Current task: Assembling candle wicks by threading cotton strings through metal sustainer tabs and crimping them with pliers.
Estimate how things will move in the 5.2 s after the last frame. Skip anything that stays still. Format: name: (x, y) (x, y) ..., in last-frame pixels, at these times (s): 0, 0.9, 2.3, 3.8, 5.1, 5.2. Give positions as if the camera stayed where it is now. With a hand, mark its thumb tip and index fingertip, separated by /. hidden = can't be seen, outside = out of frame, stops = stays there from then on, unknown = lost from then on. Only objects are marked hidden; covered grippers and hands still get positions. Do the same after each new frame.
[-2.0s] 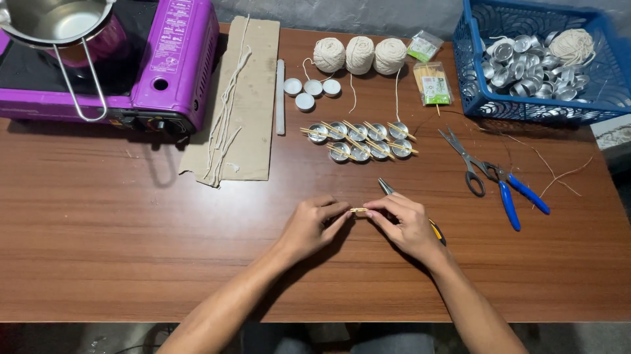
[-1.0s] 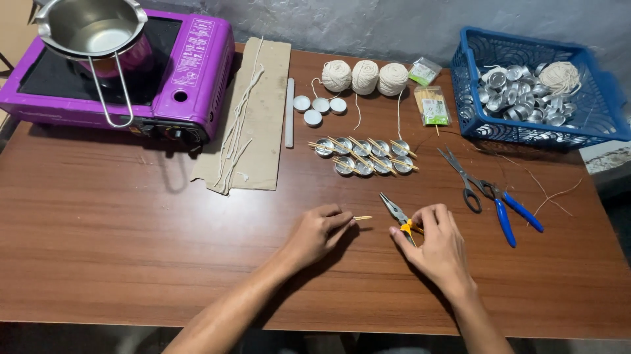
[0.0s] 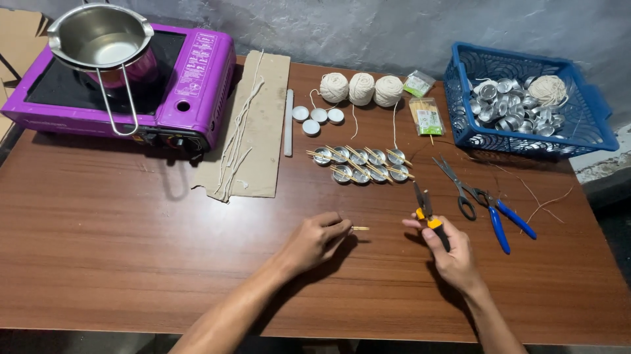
yellow and black needle-nose pliers: (429, 218) (404, 241) stops
wooden toothpick wick holder: (358, 228) (365, 232) (365, 235) stops
right hand: (422, 232)/(410, 220) (398, 255)/(407, 251) (397, 257)/(412, 250) (397, 254)/(410, 232) (400, 251)/(421, 254) (401, 250)/(422, 253)

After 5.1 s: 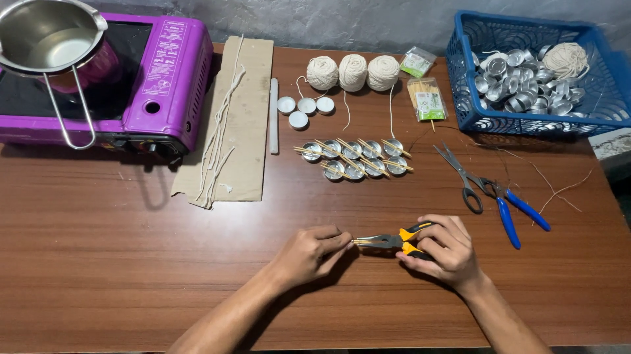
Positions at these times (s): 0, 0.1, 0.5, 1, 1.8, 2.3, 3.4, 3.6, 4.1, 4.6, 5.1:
yellow and black needle-nose pliers: (405, 242) (406, 242) (406, 243) (407, 243) (407, 242) (404, 230) (361, 245) (360, 244) (358, 249) (364, 261) (363, 262)
wooden toothpick wick holder: (360, 241) (360, 241) (361, 242) (361, 243) (361, 242) (344, 218) (338, 210) (338, 211) (339, 212) (348, 222) (350, 224)
left hand: (347, 245)/(354, 242) (346, 245)/(355, 241) (346, 245)/(354, 243) (347, 246)/(355, 244) (350, 247)/(357, 245) (336, 228)/(337, 222) (334, 226)/(338, 218) (334, 226)/(338, 219) (334, 226)/(338, 219) (345, 235)/(350, 231) (346, 237)/(351, 233)
right hand: (398, 252)/(421, 254) (398, 252)/(422, 254) (403, 252)/(418, 238) (400, 253)/(409, 230) (403, 252)/(419, 247) (405, 243)/(398, 239) (367, 256)/(355, 260) (366, 255)/(354, 263) (365, 256)/(365, 259) (366, 290)/(358, 271) (368, 294)/(360, 277)

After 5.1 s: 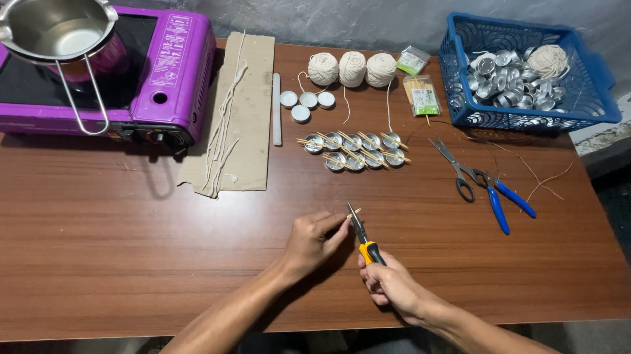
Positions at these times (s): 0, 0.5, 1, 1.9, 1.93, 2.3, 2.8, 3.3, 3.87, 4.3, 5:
yellow and black needle-nose pliers: (367, 249) (368, 244) (369, 245) (436, 207) stops
wooden toothpick wick holder: (353, 213) (352, 214) (354, 215) (354, 212) (354, 213) (359, 220) (360, 226) (360, 224) (359, 223) (360, 216) (355, 213)
left hand: (350, 226)/(354, 222) (349, 222)/(353, 219) (350, 224)/(353, 221) (343, 220)/(348, 215) (343, 220)/(347, 216) (348, 224)/(351, 222) (361, 232)/(355, 230) (358, 231)/(355, 227) (355, 229)/(356, 226) (354, 219)/(353, 226) (348, 217)/(348, 219)
right hand: (370, 281)/(361, 265) (373, 276)/(353, 254) (370, 274)/(363, 261) (429, 220)/(431, 197) (427, 219)/(430, 198) (406, 215)/(407, 200) (360, 225)/(362, 226) (360, 226)/(360, 224) (365, 228)/(362, 219) (511, 103)/(507, 103) (487, 94)/(492, 87)

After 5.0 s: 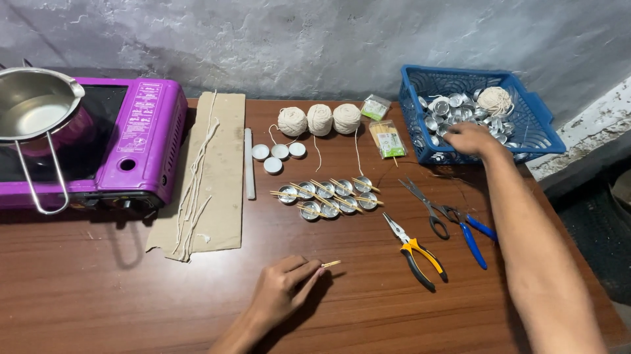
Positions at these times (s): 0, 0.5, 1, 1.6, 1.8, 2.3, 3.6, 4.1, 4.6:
wooden toothpick wick holder: (329, 264) (320, 255) (317, 249) (337, 244) (337, 241) (337, 243) (288, 208) stops
aluminium tealight cup: hidden (414, 174) (338, 244) (337, 244) (337, 244) (337, 244) (291, 211) stops
left hand: (322, 269)/(323, 270) (311, 260)/(315, 259) (308, 256)/(310, 250) (319, 260)/(318, 243) (313, 254)/(311, 241) (310, 254)/(312, 245) (256, 217)/(261, 216) stops
right hand: (444, 134)/(448, 126) (416, 183)/(416, 174) (355, 253)/(340, 244) (354, 245)/(352, 241) (354, 242)/(351, 239) (352, 247)/(349, 238) (294, 218)/(296, 190) (297, 217)/(297, 190) (333, 250)/(336, 249)

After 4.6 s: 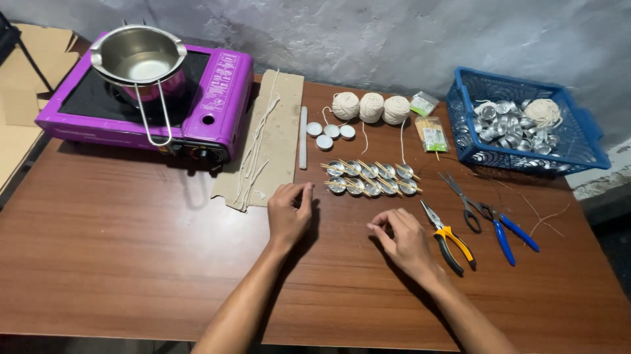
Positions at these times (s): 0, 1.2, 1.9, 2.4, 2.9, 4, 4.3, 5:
small white wick piece: (261, 195) (261, 195) hidden hidden hidden hidden hidden (354, 227)
left hand: (310, 186)/(313, 189) (309, 186)/(314, 191) (274, 183)/(267, 170) (269, 183)/(267, 177) (275, 186)/(274, 181) (255, 196)/(256, 198) (251, 197)/(252, 197) (346, 234)/(347, 228)

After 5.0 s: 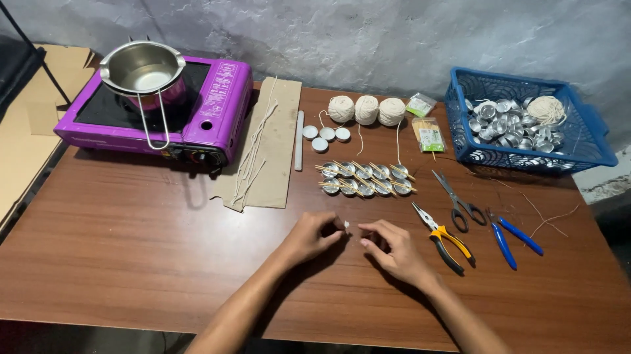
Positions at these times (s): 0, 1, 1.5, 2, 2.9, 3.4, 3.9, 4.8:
left hand: (341, 233)/(341, 227) (356, 234)/(358, 228) (348, 233)/(353, 226) (351, 229)/(357, 225) (352, 234)/(360, 228) (353, 233)/(358, 229) (351, 228)/(350, 230) (353, 236)/(356, 227)
right hand: (364, 240)/(360, 230) (358, 235)/(356, 223) (358, 234)/(355, 228) (356, 233)/(354, 227) (359, 236)/(356, 234) (358, 233)/(356, 230) (373, 302)/(368, 299) (356, 238)/(355, 228)

